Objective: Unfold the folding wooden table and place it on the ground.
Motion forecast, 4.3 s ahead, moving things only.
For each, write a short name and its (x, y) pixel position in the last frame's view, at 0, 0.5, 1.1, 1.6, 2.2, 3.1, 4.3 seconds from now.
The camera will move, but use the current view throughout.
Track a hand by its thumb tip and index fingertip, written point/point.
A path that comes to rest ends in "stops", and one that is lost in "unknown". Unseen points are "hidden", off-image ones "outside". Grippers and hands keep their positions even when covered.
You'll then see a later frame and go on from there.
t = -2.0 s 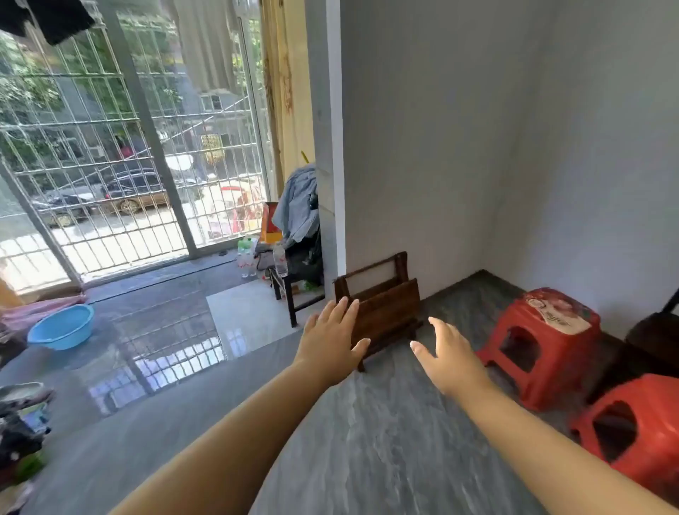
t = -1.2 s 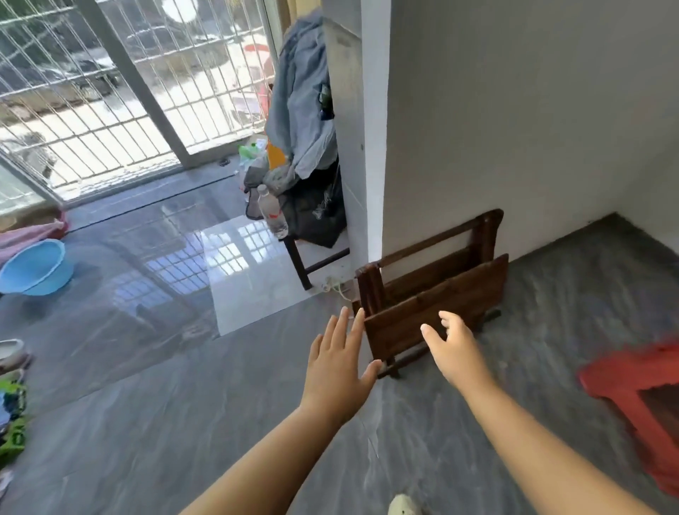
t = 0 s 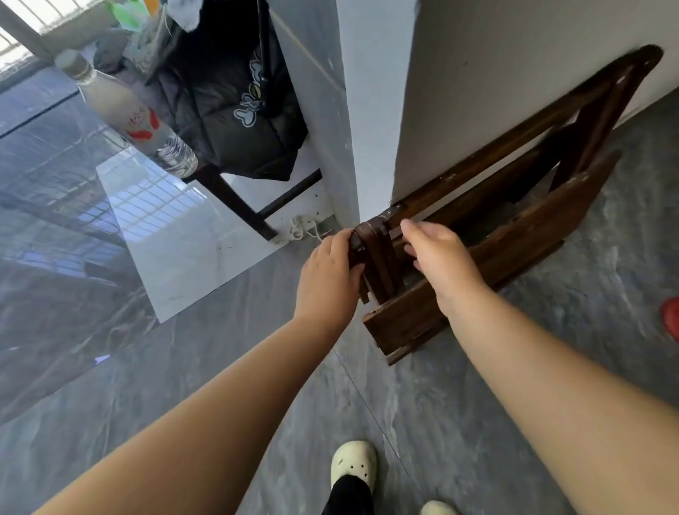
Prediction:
folding wooden table: (499, 218) (516, 229) (594, 270) (507, 381) outside outside outside
left hand: (358, 261)/(351, 226) (389, 291)/(378, 263) (493, 477)/(471, 449) outside outside unknown
right hand: (403, 220)/(407, 220) (420, 223)/(422, 237) (523, 391)/(535, 375) outside outside outside unknown

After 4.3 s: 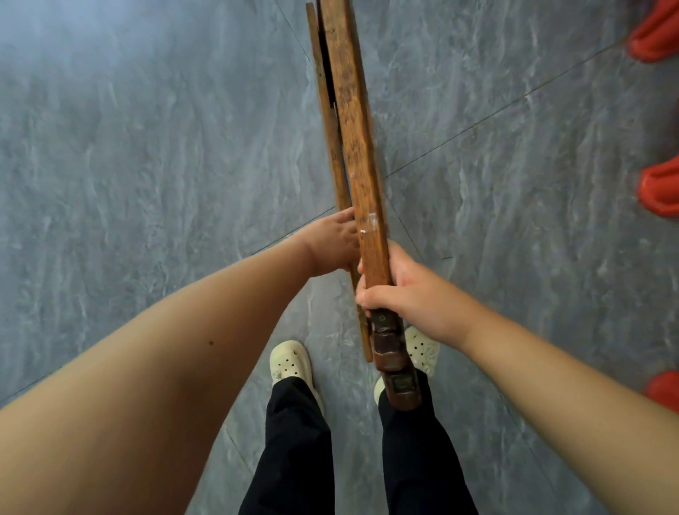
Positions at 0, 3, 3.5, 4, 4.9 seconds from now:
folding wooden table: (354, 170) (317, 214) (325, 217) (334, 219) (375, 188)
right hand: (352, 294)/(346, 258) (393, 252)/(374, 237) unknown

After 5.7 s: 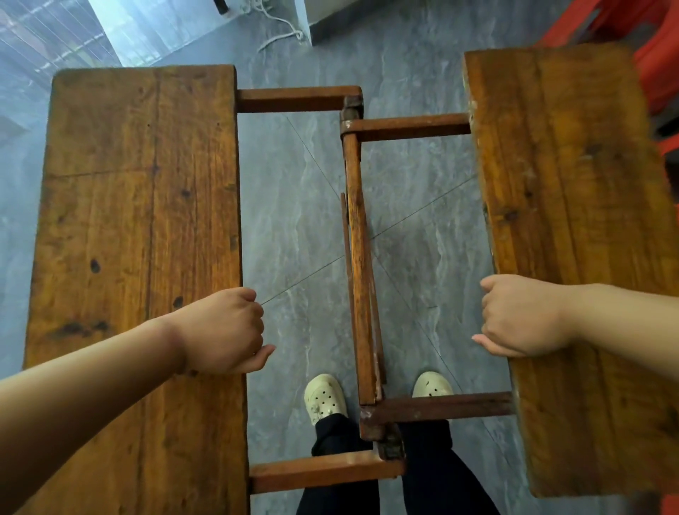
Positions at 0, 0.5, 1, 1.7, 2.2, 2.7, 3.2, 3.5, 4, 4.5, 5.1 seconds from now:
folding wooden table: (359, 271) (353, 272) (368, 267) (387, 272) (401, 272) (401, 264) (408, 258) (407, 259) (404, 266) (406, 278) (407, 296)
left hand: (277, 339)/(228, 342) (310, 338)/(261, 345) (336, 334)/(289, 338) (357, 342)/(313, 340) (367, 341)/(320, 331) (373, 331)/(329, 328) (393, 334)/(346, 324) (391, 346)/(346, 326) (384, 358)/(348, 334) (374, 343)/(379, 294) (344, 316)/(320, 264)
right hand: (470, 336)/(516, 327) (448, 340)/(499, 331) (426, 347)/(473, 338) (435, 353)/(465, 347) (435, 378)/(455, 367) (422, 352)/(453, 353) (413, 362)/(445, 350) (422, 379)/(441, 351) (414, 381)/(430, 355) (427, 348)/(425, 312) (453, 348)/(481, 304)

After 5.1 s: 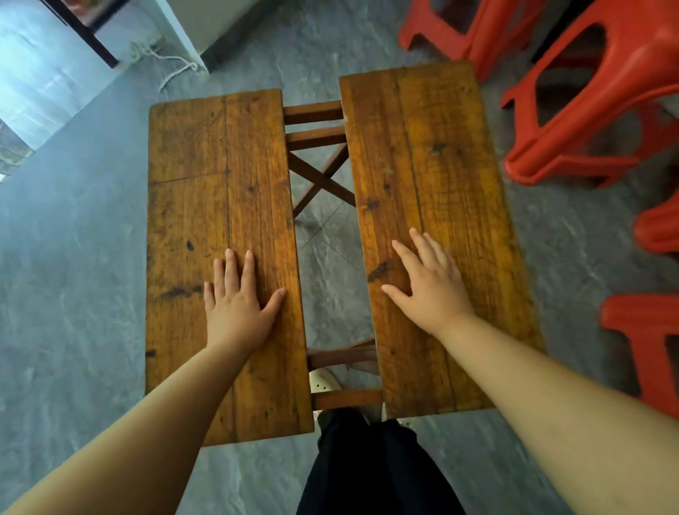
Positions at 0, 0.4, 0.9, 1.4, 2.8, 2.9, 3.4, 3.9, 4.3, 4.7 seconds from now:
folding wooden table: (331, 250) (331, 262) (331, 261) (349, 266) (354, 259) (354, 261) (335, 282) (321, 295) (327, 294) (325, 300)
left hand: (281, 286)/(245, 248) (249, 295)/(182, 265) (234, 294)/(155, 274) (301, 321)/(254, 273) (288, 326)/(232, 318) (288, 328)/(231, 319) (298, 373)/(242, 377) (290, 404)/(239, 411) (301, 405)/(252, 412) (310, 392)/(248, 386)
right hand: (383, 280)/(396, 235) (430, 283)/(479, 232) (441, 279)/(518, 243) (388, 295)/(423, 255) (429, 274)/(470, 236) (427, 275)/(464, 234) (405, 271)/(423, 223) (397, 282)/(399, 224) (400, 279)/(401, 222) (384, 319)/(373, 255)

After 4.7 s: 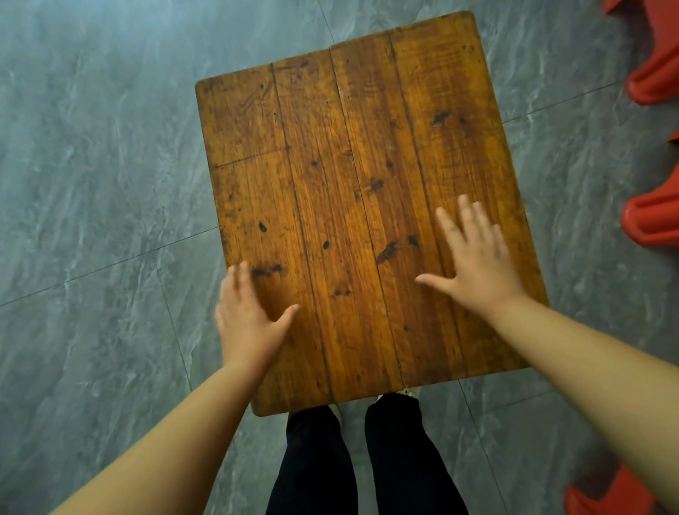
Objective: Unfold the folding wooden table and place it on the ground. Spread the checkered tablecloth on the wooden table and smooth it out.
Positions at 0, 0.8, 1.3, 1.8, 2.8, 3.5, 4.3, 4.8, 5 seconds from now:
left hand: (299, 300)/(243, 259) (249, 320)/(216, 240) unknown
right hand: (415, 275)/(444, 203) (281, 284)/(315, 193) unknown

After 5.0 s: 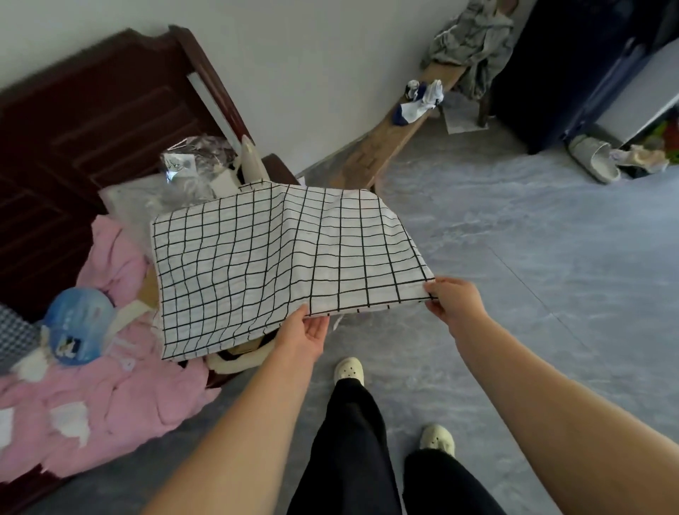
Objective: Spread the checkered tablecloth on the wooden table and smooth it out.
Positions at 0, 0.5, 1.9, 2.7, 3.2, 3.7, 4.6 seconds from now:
white checkered tablecloth: (286, 260) (326, 339) outside outside outside outside outside
left hand: (314, 304)/(316, 305) (376, 417)/(380, 417) outside outside outside unknown
right hand: (423, 287)/(426, 280) (522, 393)/(507, 367) outside unknown

